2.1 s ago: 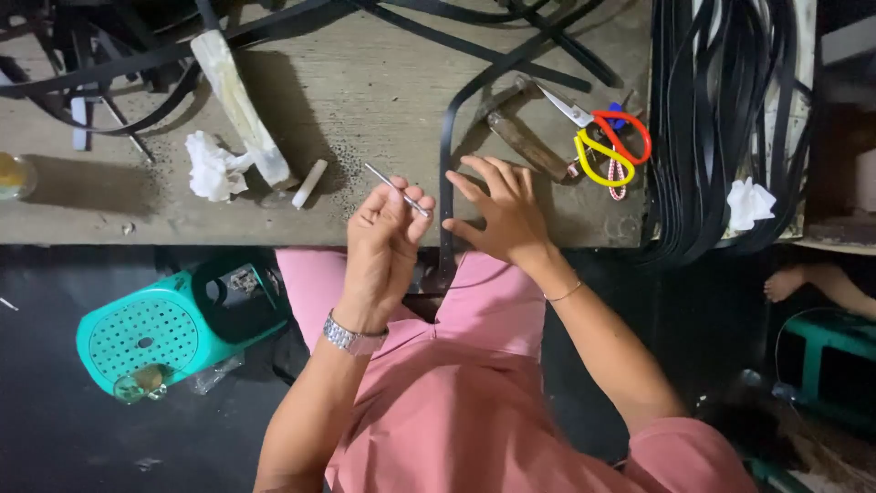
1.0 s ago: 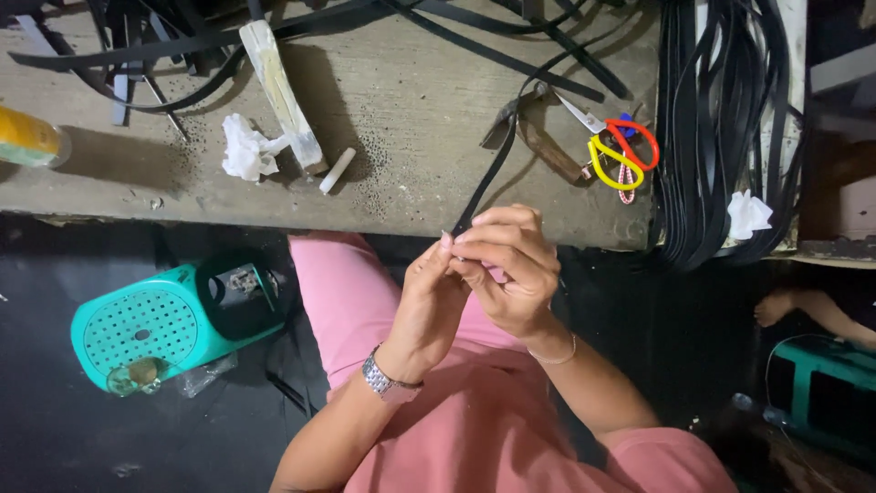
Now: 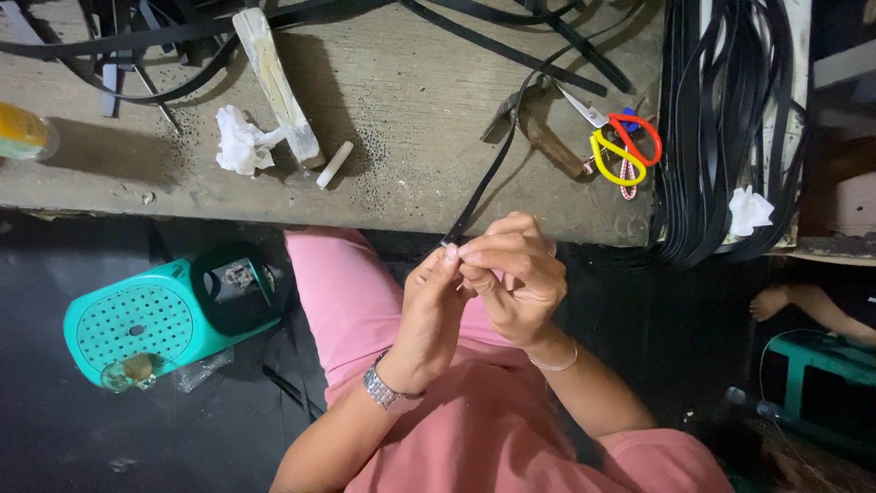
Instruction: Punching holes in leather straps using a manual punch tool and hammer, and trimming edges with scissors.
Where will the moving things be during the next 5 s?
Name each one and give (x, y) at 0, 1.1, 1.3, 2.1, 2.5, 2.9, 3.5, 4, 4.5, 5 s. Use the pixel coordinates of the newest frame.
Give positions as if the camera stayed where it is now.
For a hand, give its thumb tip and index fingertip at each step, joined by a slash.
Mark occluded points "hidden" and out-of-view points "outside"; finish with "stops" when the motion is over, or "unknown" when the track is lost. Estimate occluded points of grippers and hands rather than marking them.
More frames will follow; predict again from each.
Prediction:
silver metal hole punch: (457, 259) (481, 244) (495, 224) (471, 234) (466, 242) (461, 244) hidden hidden (464, 240) (503, 225)
red and yellow scissors: (608, 130) (608, 130) (609, 128) (587, 328) (571, 342) (567, 341) (566, 337) (559, 337) (571, 313) (569, 255)
black leather strap with punched holes: (490, 175) (492, 176) (494, 173) (496, 172) (494, 172) (491, 173) (496, 174) (497, 175) (508, 148) (506, 149)
left hand: (455, 245)/(460, 271) (441, 248)/(453, 253) (449, 248)/(470, 240) (434, 240)/(471, 252) (445, 249)/(466, 257) (440, 245)/(467, 258) (463, 247)/(451, 269) (458, 272)/(455, 272) (447, 259)/(457, 261) (480, 238)/(487, 242)
right hand: (461, 265)/(462, 259) (591, 167)/(604, 153) (603, 168)/(622, 135) (629, 352)/(548, 335) (619, 353)/(532, 356) (614, 355)/(527, 358) (612, 325)/(535, 362) (595, 335)/(533, 351) (556, 331)/(555, 297) (563, 239)/(574, 222)

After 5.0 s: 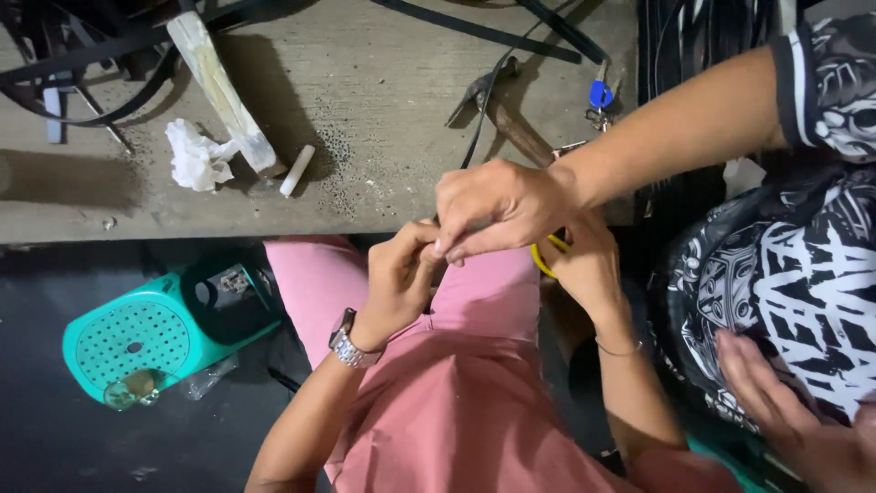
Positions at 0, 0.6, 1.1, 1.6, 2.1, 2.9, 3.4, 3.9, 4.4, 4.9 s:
silver metal hole punch: (435, 249) (574, 187) (719, 122) stops
red and yellow scissors: (550, 246) (554, 166) (553, 188) stops
black leather strap with punched holes: (474, 144) (462, 172) stops
left hand: (444, 244)/(453, 247) (410, 206)/(409, 198) (378, 208)/(376, 197) (376, 207)/(377, 193) (393, 175)/(400, 169) (394, 182)/(396, 180) (391, 177)/(398, 172) (387, 178)/(394, 173) (391, 177)/(398, 173) (409, 155)/(411, 137)
right hand: (542, 231)/(553, 213) (550, 186)/(556, 155) (501, 309)/(531, 278) (510, 301)/(544, 272) (507, 304)/(541, 275) (501, 300)/(540, 269) (494, 282)/(534, 253) (494, 280)/(536, 250) (494, 281)/(534, 251) (478, 160)/(476, 142)

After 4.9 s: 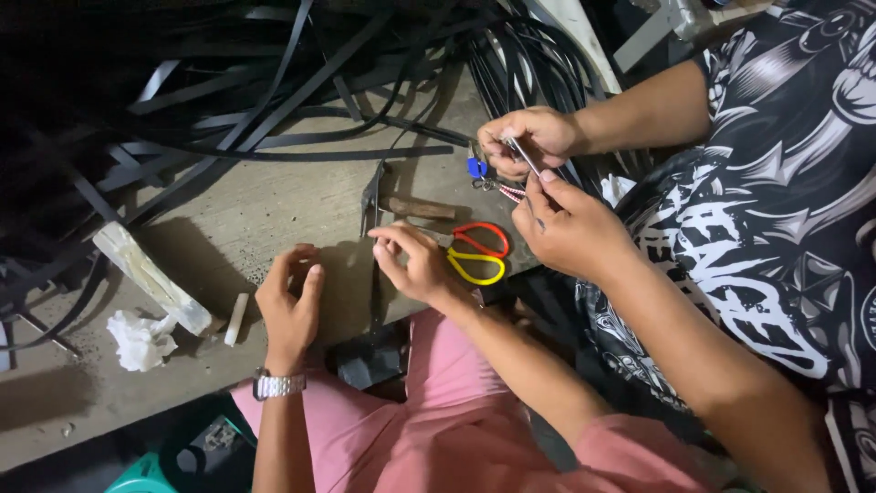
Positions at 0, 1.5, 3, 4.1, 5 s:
left hand: (315, 262)/(313, 247) (318, 263)/(318, 251) (338, 266)/(326, 246) (331, 259)/(326, 246) (324, 252)/(329, 245)
right hand: (376, 245)/(370, 232) (370, 242)/(366, 230) (360, 240)/(352, 230) (365, 235)/(360, 222) (527, 257)/(524, 248)

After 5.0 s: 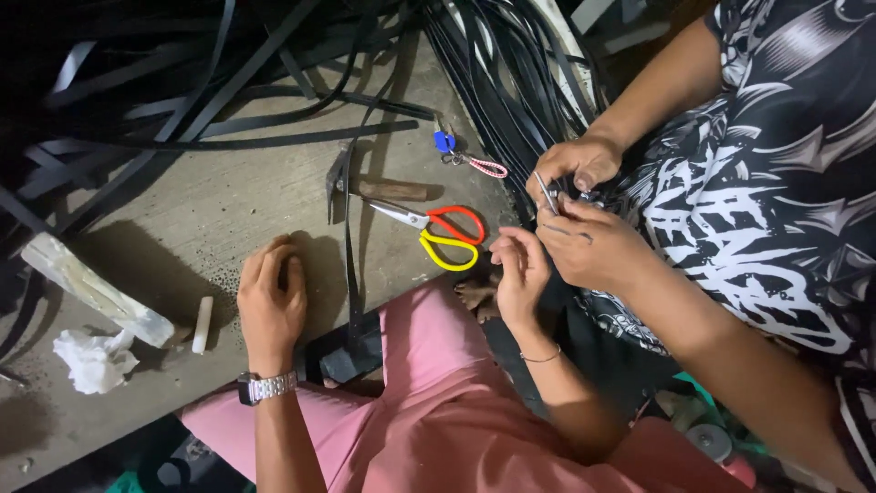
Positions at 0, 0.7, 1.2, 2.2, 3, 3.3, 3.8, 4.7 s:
black leather strap with punched holes: (349, 249) (349, 249) (349, 249) (331, 258) (302, 252) (298, 267) (288, 274) (287, 275)
left hand: (292, 257)/(296, 249) (289, 256)/(293, 250) (294, 260)/(292, 253) (293, 268)/(292, 268) (320, 329)/(316, 324) (316, 335)/(319, 334) (320, 353)/(320, 339) (321, 347)/(317, 339)
right hand: (505, 241)/(502, 232) (478, 234)/(478, 223) (431, 246)/(427, 229) (323, 245)/(331, 253) (275, 206)/(280, 216) (275, 219)/(279, 220) (269, 230)/(276, 236) (269, 232)/(277, 236)

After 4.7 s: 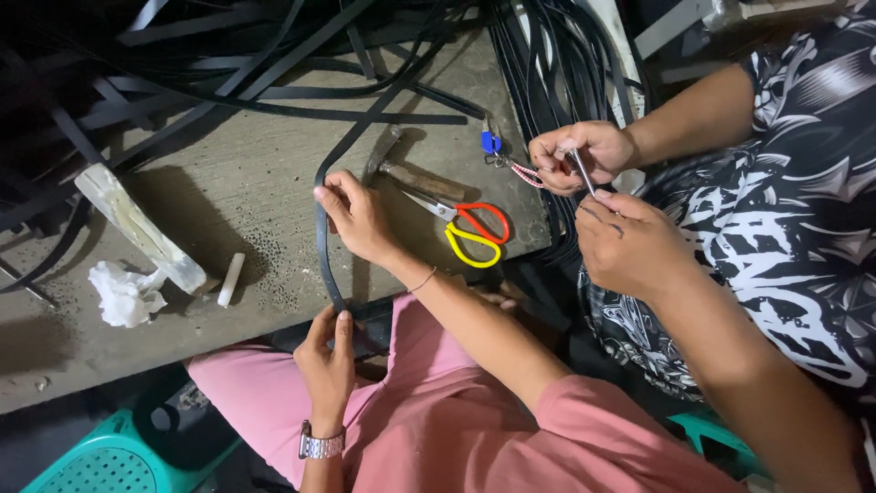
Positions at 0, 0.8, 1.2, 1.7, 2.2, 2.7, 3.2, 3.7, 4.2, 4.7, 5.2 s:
black leather strap with punched holes: (322, 240) (288, 177) (292, 175) (291, 176) (303, 186) (298, 191) (319, 247) stops
red and black lighter: hidden hidden (553, 172) (553, 172) (513, 205) (448, 271) (357, 238) (454, 174) (474, 175) (521, 206) (501, 203)
thin dark metal hole punch: (27, 286) (27, 286) (27, 286) (27, 286) (27, 286) (27, 286) (27, 286) (27, 286) (12, 279) outside (4, 302)
plain black leather strap: (47, 266) (47, 266) (47, 266) (47, 266) (47, 266) (47, 266) (47, 266) (47, 266) (47, 266) (54, 257) (16, 263)
left hand: (344, 315)/(341, 307) (314, 240)/(302, 227) (318, 247)/(309, 235) (322, 248)/(310, 235) (323, 256)/(311, 242) (330, 256)/(311, 233) (296, 290)/(293, 275) (83, 288)/(64, 288) (45, 298)/(48, 298) (28, 294)/(37, 297) (17, 306)/(22, 301)
right hand: (319, 193)/(323, 199) (340, 192)/(329, 187) (523, 212)/(532, 207) (518, 180)/(546, 173) (719, 296)/(720, 303) (458, 239)/(488, 220) (389, 215)/(390, 202) (467, 158)/(466, 145) (478, 165)/(476, 150) (519, 182)/(520, 172) (503, 193)/(507, 185)

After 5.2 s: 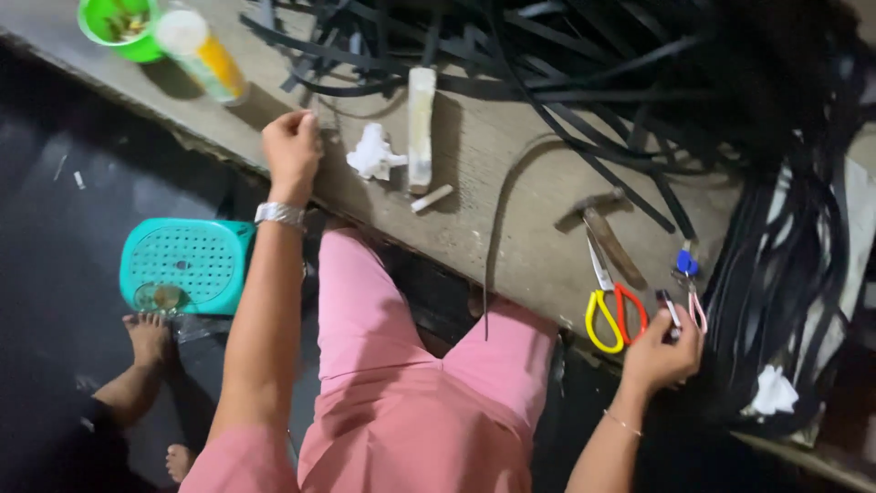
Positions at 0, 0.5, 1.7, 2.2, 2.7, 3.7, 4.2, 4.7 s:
thin dark metal hole punch: (307, 107) (350, 167) (414, 225) (441, 275) (466, 294) (483, 300) (466, 316) hidden
plain black leather strap: (335, 92) (335, 127) (324, 145) stops
left hand: (312, 115)/(313, 114) (348, 163)/(354, 162) (412, 230)/(422, 231) (447, 282)/(452, 286) (472, 311)/(476, 311) (484, 305)/(485, 306) (468, 328)/(464, 330) (470, 337)/(465, 338)
right hand: (667, 308)/(677, 305) (661, 305)/(675, 299) (504, 276)/(505, 264) (474, 266)/(492, 243) (472, 266)/(496, 250) (494, 271)/(495, 273) (497, 262)/(516, 227) (493, 269)/(514, 223)

